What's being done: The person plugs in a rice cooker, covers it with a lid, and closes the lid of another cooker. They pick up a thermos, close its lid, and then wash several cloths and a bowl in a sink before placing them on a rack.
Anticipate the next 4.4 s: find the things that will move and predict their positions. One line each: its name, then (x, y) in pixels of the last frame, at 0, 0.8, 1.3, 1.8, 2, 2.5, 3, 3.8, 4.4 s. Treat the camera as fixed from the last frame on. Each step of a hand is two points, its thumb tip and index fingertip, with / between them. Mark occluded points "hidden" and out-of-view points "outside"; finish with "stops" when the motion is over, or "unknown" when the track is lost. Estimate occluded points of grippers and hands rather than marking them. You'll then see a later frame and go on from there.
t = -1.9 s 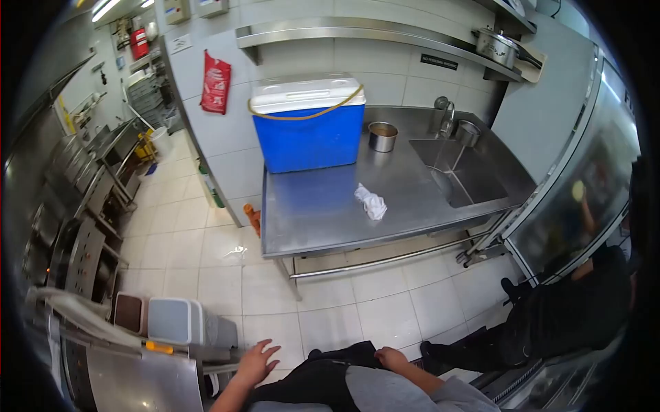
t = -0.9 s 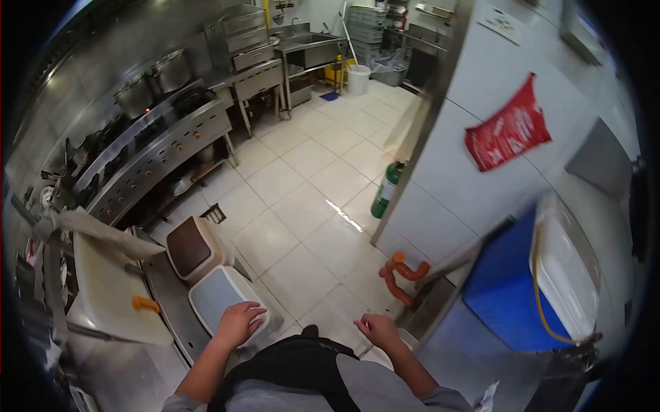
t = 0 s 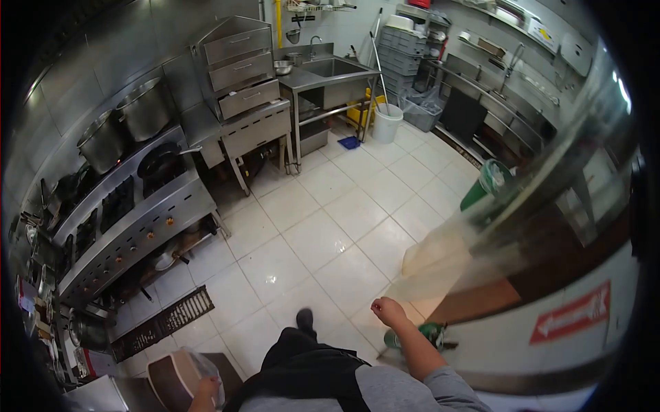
stainless steel bowl: (282, 68) (282, 68) (282, 68) (282, 65) (279, 69) (321, 58) (395, 55) (481, 88) (509, 103)
mint green cloth: hidden (277, 66) (277, 66) (278, 65) (275, 67) (319, 56) (394, 53) (483, 87) (511, 101)
olive green cloth: hidden (284, 68) (284, 68) (286, 66) (284, 69) (327, 58) (400, 55) (484, 83) (514, 95)
peach cloth: hidden hidden (289, 56) (284, 61) (282, 65) (325, 53) (398, 49) (482, 80) (510, 95)
left hand: (223, 377)/(220, 373) (292, 175)/(290, 174) (315, 102)/(316, 103) (284, 61)/(282, 68) (284, 67)/(282, 70) (326, 58)/(324, 60) (395, 53)/(394, 56) (476, 82)/(476, 84) (505, 96)/(505, 99)
right hand: (374, 308)/(376, 308) (401, 220)/(401, 222) (371, 111)/(371, 111) (388, 113)/(389, 114) (386, 95)/(387, 96) (408, 125)/(411, 129) (432, 97)/(433, 99) (466, 136)/(466, 138) (527, 127)/(528, 127)

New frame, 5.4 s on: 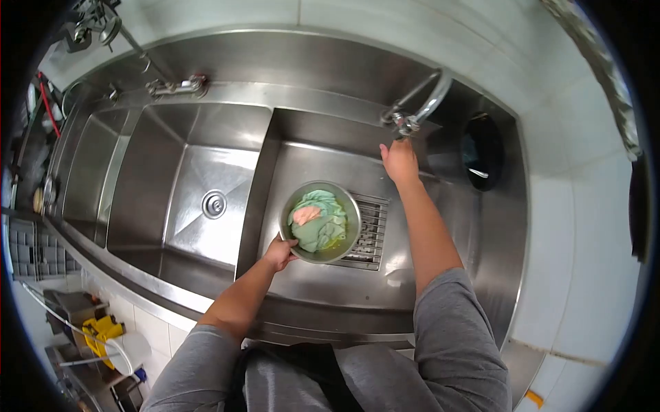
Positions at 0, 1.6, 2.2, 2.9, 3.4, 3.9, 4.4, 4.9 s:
mint green cloth: (321, 201) (293, 244) (302, 248) (308, 215) (316, 234) (309, 234) (314, 238) (312, 222)
olive green cloth: (321, 233) (342, 190) stops
peach cloth: (305, 214) (307, 178) stops
left hand: (296, 237)/(292, 226) (296, 230)/(305, 231) (300, 225)/(310, 228) (302, 200)/(311, 201) (299, 209)/(311, 217) (304, 214)/(313, 222) (305, 232)/(307, 211) (295, 197)/(309, 204)
right hand: (384, 144)/(400, 123) (290, 223)/(294, 233) (292, 225)/(296, 229) (287, 207)/(292, 211) (314, 194)/(320, 202) (299, 201)/(304, 215) (307, 220)/(310, 220) (307, 201)/(310, 201)

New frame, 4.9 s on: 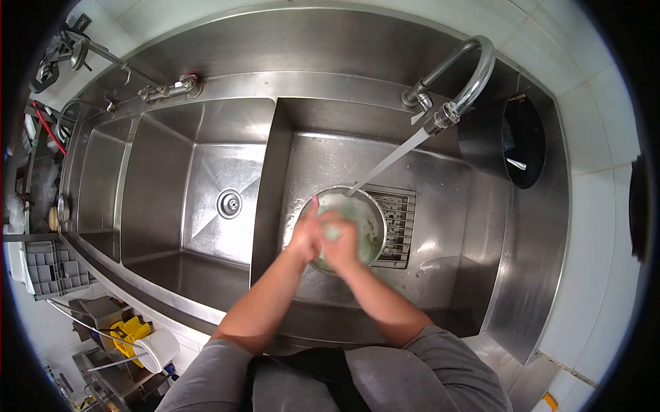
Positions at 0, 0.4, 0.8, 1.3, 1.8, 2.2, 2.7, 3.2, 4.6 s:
mint green cloth: (332, 233) (323, 218) (337, 244) (340, 223) (368, 188) (400, 188) (384, 216) (379, 199) hidden
left hand: (312, 203)/(328, 210) (311, 209)/(333, 207) (347, 228)/(340, 224) (326, 211)/(335, 217) (363, 151)/(376, 162) (393, 160)/(398, 171) (378, 195)/(376, 187) (368, 164)/(385, 173) (383, 148)/(392, 160)
right hand: (324, 213)/(328, 212) (315, 205)/(321, 213) (422, 107)/(410, 119) (360, 203)/(354, 207) (376, 141)/(375, 163) (402, 138)/(401, 155) (394, 183)/(397, 191) (368, 160)/(373, 172) (384, 144)/(385, 164)

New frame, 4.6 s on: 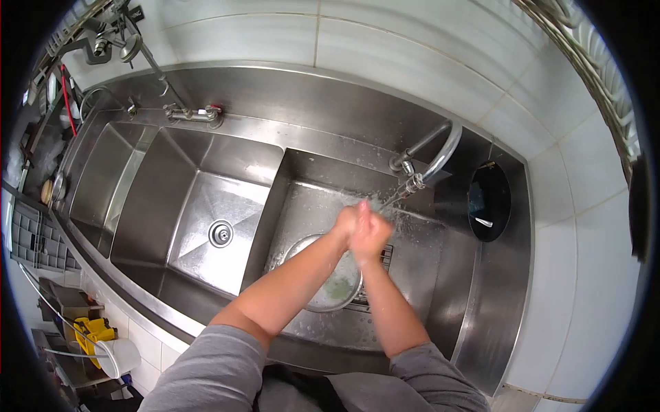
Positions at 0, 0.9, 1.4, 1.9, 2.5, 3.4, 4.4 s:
mint green cloth: hidden (359, 245) (365, 228) (370, 219) (374, 231) (370, 240) (369, 233)
left hand: (368, 203)/(374, 215) (373, 197)/(378, 208) (373, 200)/(381, 210) (372, 175)/(384, 190) (377, 197)/(381, 211) (372, 201)/(383, 211) (373, 202)/(381, 215)
right hand: (369, 200)/(368, 216) (374, 191)/(373, 205) (383, 195)/(380, 201) (387, 189)/(384, 191) (384, 185)/(381, 203) (374, 189)/(376, 204) (381, 193)/(384, 203)

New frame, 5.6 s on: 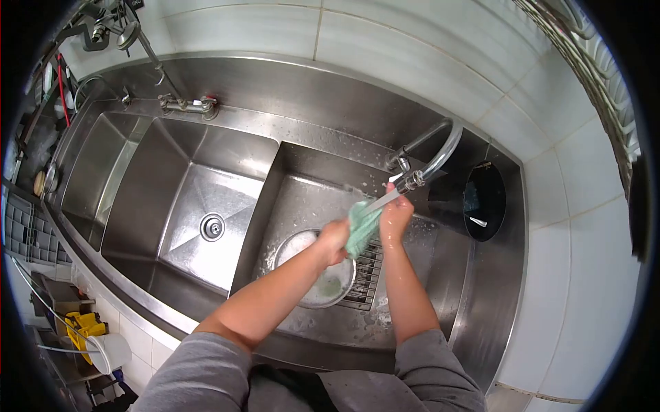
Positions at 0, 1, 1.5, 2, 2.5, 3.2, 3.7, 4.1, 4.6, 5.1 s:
stainless steel bowl: (316, 269) (316, 269) (316, 269) (316, 269) (309, 295) (306, 301) stops
mint green cloth: (361, 227) (364, 210) (372, 206) (370, 212) (377, 210) (357, 225) (359, 212) (343, 230) (335, 226) (375, 214)
olive green cloth: (328, 285) (328, 285) (328, 285) (328, 285) (313, 311) (312, 318) stops
left hand: (352, 216)/(359, 217) (359, 182)/(367, 191) (380, 228)/(382, 227) (362, 222)/(353, 211) (388, 206)/(382, 204) (367, 197)/(363, 206) (355, 207)/(353, 196) (338, 195)/(335, 191) (321, 215)/(331, 208) (366, 222)/(365, 201)
right hand: (383, 189)/(381, 199) (373, 202)/(373, 198) (362, 187)/(356, 177) (384, 191)/(372, 185) (336, 277)/(338, 260) (368, 208)/(367, 204) (364, 200)/(369, 196) (354, 220)/(359, 209) (380, 208)/(376, 206) (385, 205)/(370, 199)

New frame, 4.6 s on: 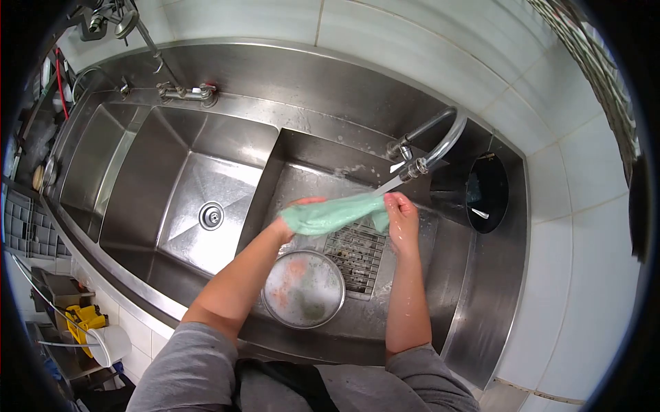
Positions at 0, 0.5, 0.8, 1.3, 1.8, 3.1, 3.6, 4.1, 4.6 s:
mint green cloth: (335, 214) (376, 203) (380, 200) (355, 212) (310, 207) hidden hidden hidden hidden
olive green cloth: (311, 308) (311, 308) (311, 308) (311, 308) (311, 308) (306, 309) (306, 309) (298, 304) (298, 296)
left hand: (321, 203)/(331, 196) (367, 211)/(366, 189) (366, 201)/(370, 195) (341, 181)/(349, 183) (321, 217)/(316, 213) unknown
right hand: (381, 196)/(378, 195) (386, 193)/(371, 187) (379, 186)/(377, 187) (359, 183)/(367, 166) (296, 166)/(289, 173) (307, 301)/(305, 289) (303, 302)/(307, 289) (299, 286)/(303, 277) (302, 274)/(305, 274)

